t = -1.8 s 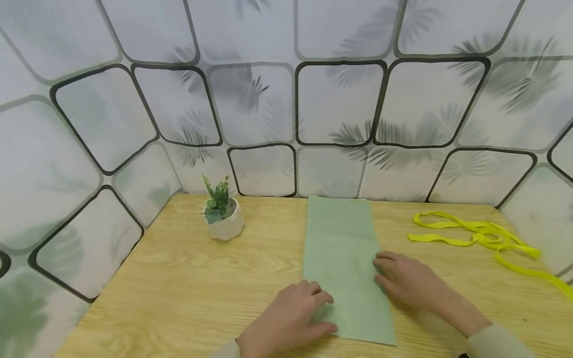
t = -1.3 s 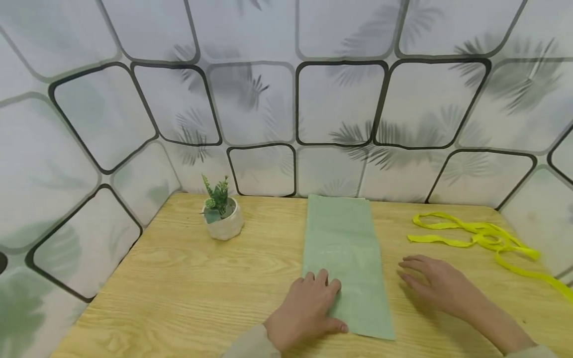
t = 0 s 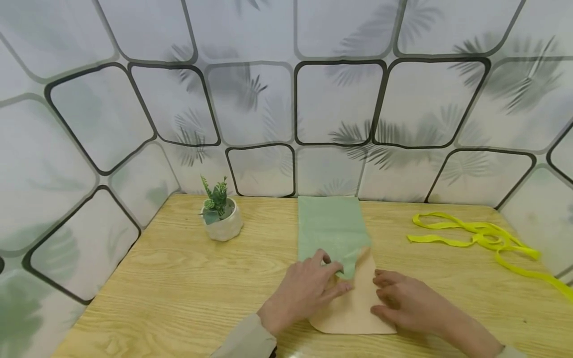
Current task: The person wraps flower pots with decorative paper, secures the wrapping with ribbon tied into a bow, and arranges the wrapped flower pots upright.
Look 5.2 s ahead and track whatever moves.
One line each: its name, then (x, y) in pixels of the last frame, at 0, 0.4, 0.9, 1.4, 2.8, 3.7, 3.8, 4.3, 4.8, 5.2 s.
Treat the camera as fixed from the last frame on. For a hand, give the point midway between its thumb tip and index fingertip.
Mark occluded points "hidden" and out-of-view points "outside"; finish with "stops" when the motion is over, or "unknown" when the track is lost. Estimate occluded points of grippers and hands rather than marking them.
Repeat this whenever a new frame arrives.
left hand: (346, 278) (333, 265) (312, 258) (304, 251) (287, 265) (271, 277) (268, 277) (259, 291) (259, 304) (259, 303)
right hand: (372, 304) (377, 313) (366, 306) (369, 306) (391, 311) (397, 311) (398, 311) (401, 310) (402, 311) (411, 318)

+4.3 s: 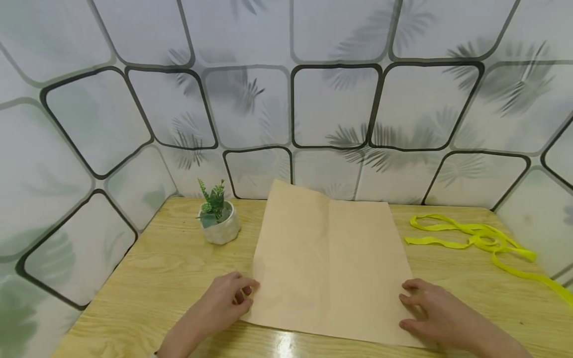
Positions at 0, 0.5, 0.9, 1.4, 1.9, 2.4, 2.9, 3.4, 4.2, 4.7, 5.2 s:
left hand: (256, 294) (256, 308) (256, 306) (258, 303) (252, 270) (210, 225) (213, 219) (214, 218) stops
right hand: (399, 312) (400, 313) (409, 320) stops

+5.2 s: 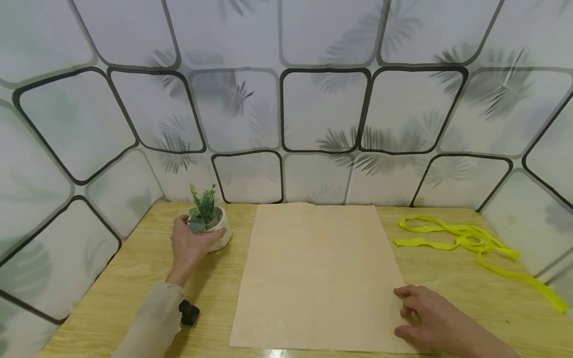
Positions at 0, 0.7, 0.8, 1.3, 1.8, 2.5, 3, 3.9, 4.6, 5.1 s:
white flower pot with green plant: (209, 225) (216, 223) (220, 223) (241, 223) (262, 225) (292, 228) (311, 230) (328, 234) stops
left hand: (206, 220) (214, 219) (217, 220) (240, 221) (260, 225) (291, 229) (309, 230) (325, 231) (320, 233) (309, 243)
right hand: (400, 327) (400, 328) (400, 328) (400, 329) (400, 329) (400, 329) (401, 329) (400, 329) (398, 327) (389, 310)

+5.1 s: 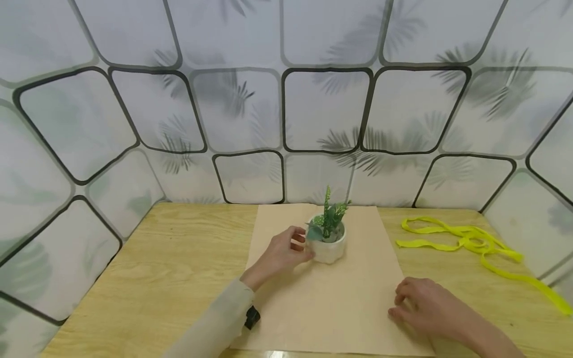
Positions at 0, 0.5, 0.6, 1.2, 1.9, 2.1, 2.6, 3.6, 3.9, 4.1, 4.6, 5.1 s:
white flower pot with green plant: (327, 237) (327, 237) (327, 237) (326, 237) (327, 237) (327, 236) (329, 234) (334, 233) (337, 232) stops
left hand: (310, 244) (298, 268) (295, 271) (293, 277) (293, 277) (293, 276) (305, 237) (317, 238) (319, 236) (319, 235) (320, 232) (322, 231)
right hand: (391, 312) (359, 259) (355, 253) (334, 235) (333, 241) (334, 239) (337, 235) (344, 231) (347, 232) (350, 232) (349, 233) (351, 237)

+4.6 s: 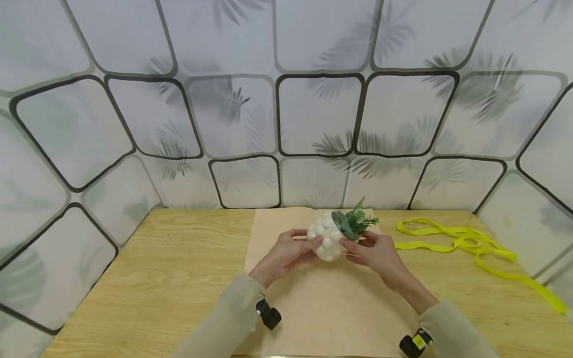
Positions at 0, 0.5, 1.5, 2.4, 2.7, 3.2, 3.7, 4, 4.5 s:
white flower pot with green plant: (334, 234) (335, 235) (345, 239) (352, 238) (353, 239) (354, 240) (354, 242) stops
left hand: (316, 234) (318, 234) (327, 232) (334, 230) (334, 229) (335, 232) (337, 237) (336, 239) (337, 242)
right hand: (344, 236) (347, 239) (354, 247) (360, 250) (360, 250) (371, 263) (366, 237) (355, 240) (351, 244)

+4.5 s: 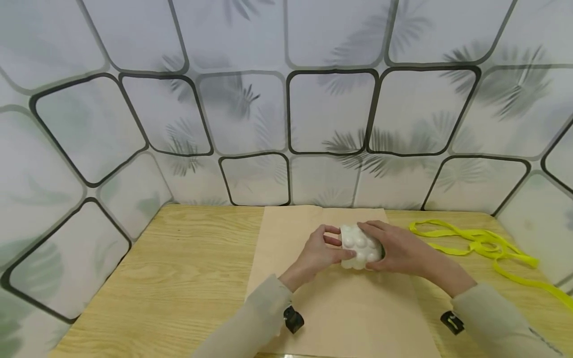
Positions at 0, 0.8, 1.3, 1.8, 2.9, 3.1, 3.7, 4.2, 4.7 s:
green and peach wrapping paper: (329, 276) (329, 276) (329, 276) (329, 276) (328, 278) (324, 278) (315, 278) (307, 277) (298, 275)
white flower pot with green plant: (363, 247) (362, 246) (362, 245) (362, 245) (363, 246) (359, 247) (349, 246) (341, 245) (334, 246)
left hand: (346, 242) (299, 238) (254, 237) (259, 240) (256, 246) (253, 244) (245, 243) (238, 235) (233, 226)
right hand: (361, 245) (361, 245) (360, 244) (361, 243) (365, 247) (361, 246) (351, 247) (343, 247) (334, 247)

